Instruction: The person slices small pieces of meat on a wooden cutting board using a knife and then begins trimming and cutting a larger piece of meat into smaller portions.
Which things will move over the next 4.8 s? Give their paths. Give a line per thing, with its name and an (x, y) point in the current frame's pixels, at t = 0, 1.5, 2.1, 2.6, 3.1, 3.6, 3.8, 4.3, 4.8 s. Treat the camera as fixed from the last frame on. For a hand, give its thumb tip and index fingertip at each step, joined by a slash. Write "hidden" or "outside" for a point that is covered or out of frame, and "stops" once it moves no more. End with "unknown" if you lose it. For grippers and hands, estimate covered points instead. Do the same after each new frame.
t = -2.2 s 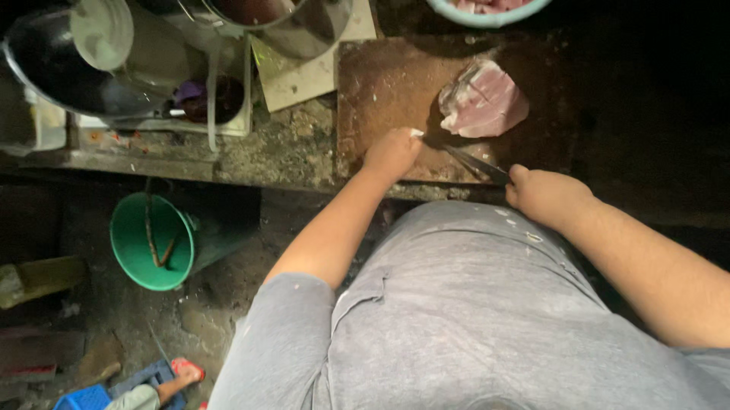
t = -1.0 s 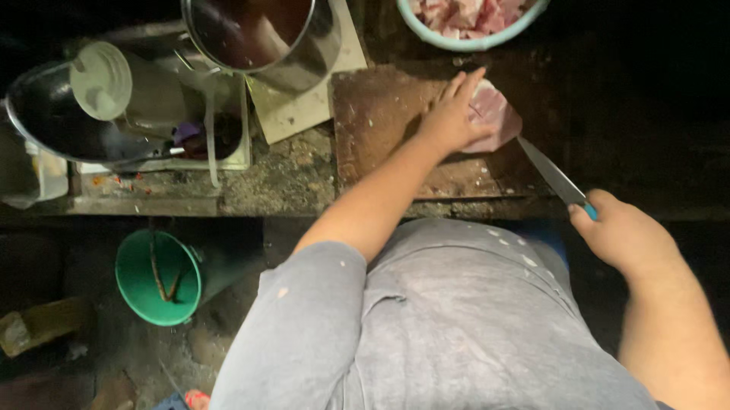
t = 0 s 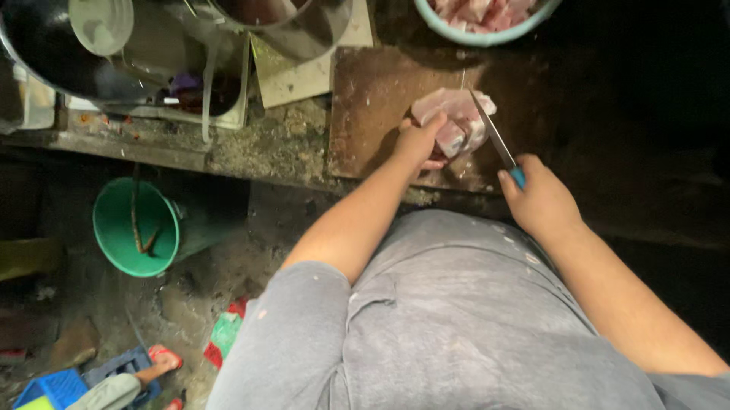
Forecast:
kitchen knife with blue handle: (501, 148) (467, 150) (465, 153) (460, 144) (453, 143) (475, 161) (476, 159) (465, 147) (464, 157)
left hand: (442, 117)/(421, 119) (450, 160)/(444, 134) (450, 164)/(447, 135) (450, 167)/(450, 139) (450, 160)/(451, 134) (452, 158)/(449, 131) (453, 156)/(450, 131) (452, 157)/(451, 130) (448, 159)/(453, 137)
right hand: (503, 175)/(517, 166) (481, 170)/(494, 176) (470, 174)/(489, 176) (473, 179)/(482, 174) (464, 159)/(477, 156) (489, 180)/(496, 185) (491, 175)/(499, 188) (476, 155)/(490, 176) (477, 163)/(493, 185)

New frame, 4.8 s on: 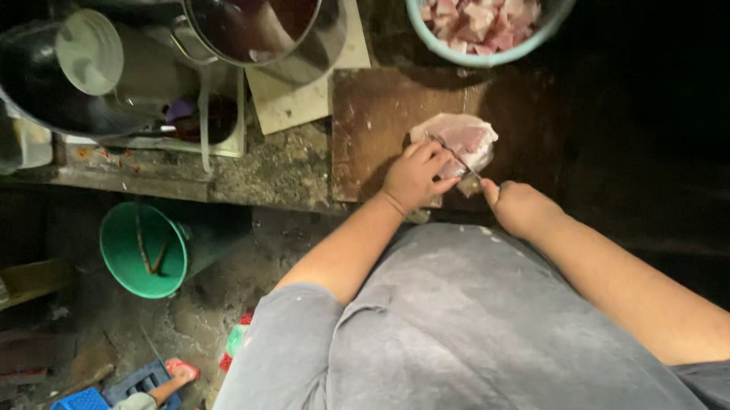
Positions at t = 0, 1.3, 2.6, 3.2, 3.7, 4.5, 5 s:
kitchen knife with blue handle: (467, 167) (490, 174) (451, 141) (464, 144) (448, 135) (470, 149) (457, 143)
large chunk of raw pork: (455, 143) (452, 128) (451, 132) (450, 125) (454, 127) (456, 126) (449, 126)
left hand: (450, 172)/(454, 151) (451, 166)/(447, 142) (445, 170)/(446, 144) (448, 165)/(447, 143) (449, 167)/(449, 142) (451, 167)/(450, 139) (450, 162)/(445, 136)
right hand: (480, 175)/(498, 195) (516, 198)/(531, 223) (467, 157)/(481, 162) (484, 162)/(504, 183) (461, 146)/(478, 166) (486, 168)/(500, 171) (471, 153)/(484, 172)

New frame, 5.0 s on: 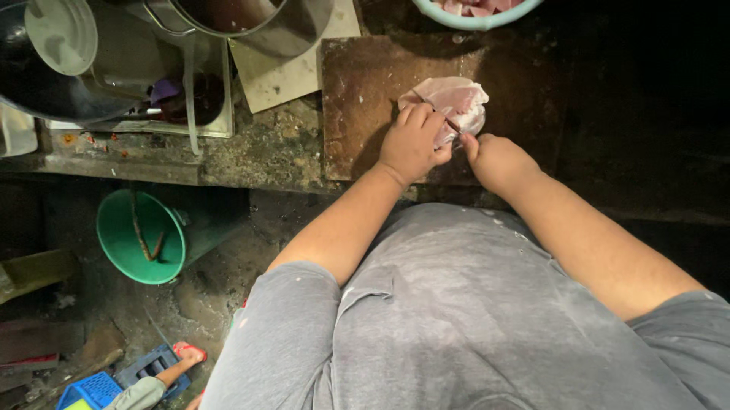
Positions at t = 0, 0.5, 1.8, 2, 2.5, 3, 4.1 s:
kitchen knife with blue handle: (454, 126) (463, 139) (506, 166) (513, 171) (503, 156) (499, 157) (495, 151)
right hand: (469, 136)/(482, 156) (476, 145)/(491, 170) (536, 199)/(529, 160) (549, 190)/(539, 177) (541, 179)/(534, 160) (542, 184)/(530, 163) (519, 174)/(529, 174)

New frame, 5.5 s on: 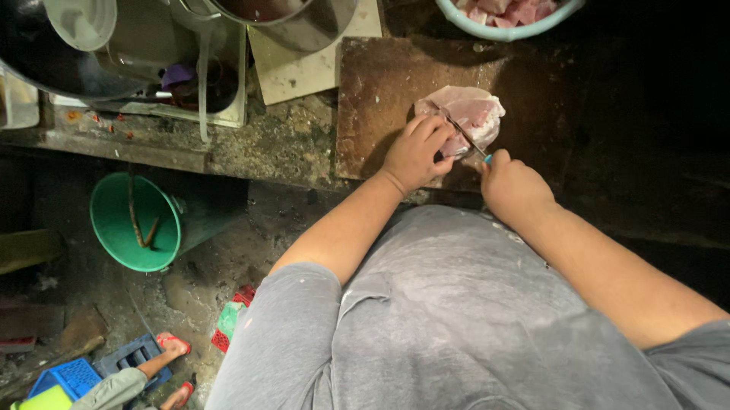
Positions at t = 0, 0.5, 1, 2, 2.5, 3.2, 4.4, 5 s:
kitchen knife with blue handle: (470, 141) (471, 146) (471, 140) (530, 174) (492, 147) (494, 139) (510, 120) (474, 146)
large chunk of raw pork: (460, 120) (458, 124) (460, 129) (442, 115) (433, 128) (450, 127) stops
left hand: (449, 159)/(451, 134) (449, 157)/(449, 132) (478, 140)/(491, 95) (456, 98)/(446, 74) (422, 106)/(409, 106) (453, 113)/(430, 112) (437, 127)/(416, 98) (451, 141)/(419, 105)
right hand: (483, 169)/(502, 169) (486, 170)/(504, 166) (469, 162)/(487, 149) (540, 206)/(554, 211) (498, 175)/(512, 162) (497, 168)/(511, 153) (516, 155)/(513, 166) (482, 153)/(499, 167)

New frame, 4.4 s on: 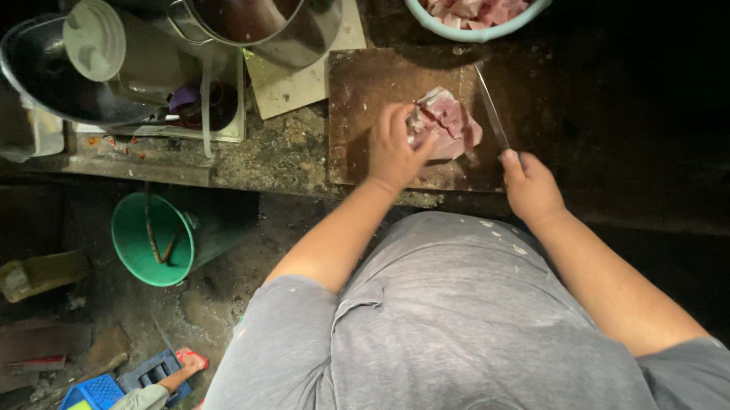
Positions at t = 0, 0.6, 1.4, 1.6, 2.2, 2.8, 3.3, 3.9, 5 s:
kitchen knife with blue handle: (497, 122) (463, 148) (450, 125) (451, 124) (455, 126) (446, 126) (458, 128) (453, 130) (462, 124)
left hand: (427, 132)/(405, 106) (441, 145)/(409, 112) (438, 57)/(422, 23) (470, 51)/(464, 38) (473, 68)/(457, 74) (443, 139)/(419, 111) (446, 136)/(427, 104) (444, 139)/(427, 107) (440, 135)/(419, 105)
right hand: (505, 156)/(504, 167) (470, 155)/(489, 168) (460, 136)/(479, 144) (460, 135)/(482, 137) (464, 141)/(481, 133) (461, 146)/(477, 146) (470, 139)/(490, 154) (468, 147)/(482, 161) (479, 139)/(495, 157)

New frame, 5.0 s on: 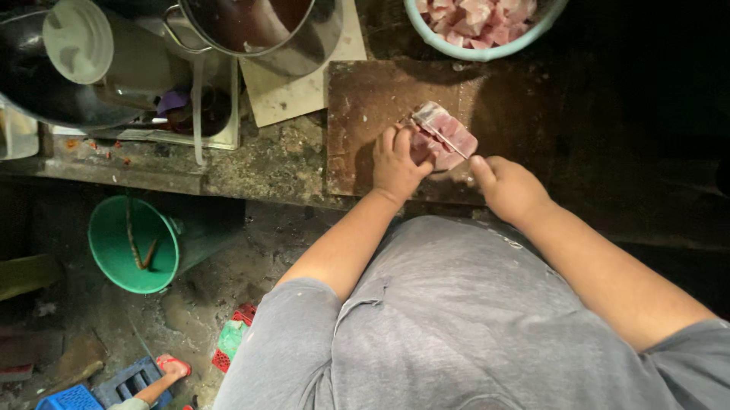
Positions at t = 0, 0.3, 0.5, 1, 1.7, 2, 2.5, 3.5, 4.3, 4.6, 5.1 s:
kitchen knife with blue handle: (455, 148) (456, 152) (437, 144) (461, 149) (499, 167) (445, 144) (425, 127) (495, 168) (450, 144) (486, 171) (457, 144)
left hand: (433, 157)/(413, 128) (433, 159)/(418, 132) (433, 160)/(422, 134) (434, 157)/(421, 131) (423, 158)/(413, 128) (422, 157)/(411, 127) (424, 156)/(415, 130) (432, 152)/(414, 133) (433, 154)/(418, 132) (428, 154)/(410, 129) (424, 144)/(401, 126)
right hand: (472, 163)/(487, 180) (470, 168)/(491, 181) (463, 168)/(456, 149) (481, 163)/(503, 189) (517, 188)/(535, 207) (461, 152)/(481, 165) (443, 140)/(461, 159) (513, 191)/(531, 206) (462, 163)/(470, 163) (512, 191)/(532, 216) (468, 154)/(484, 170)

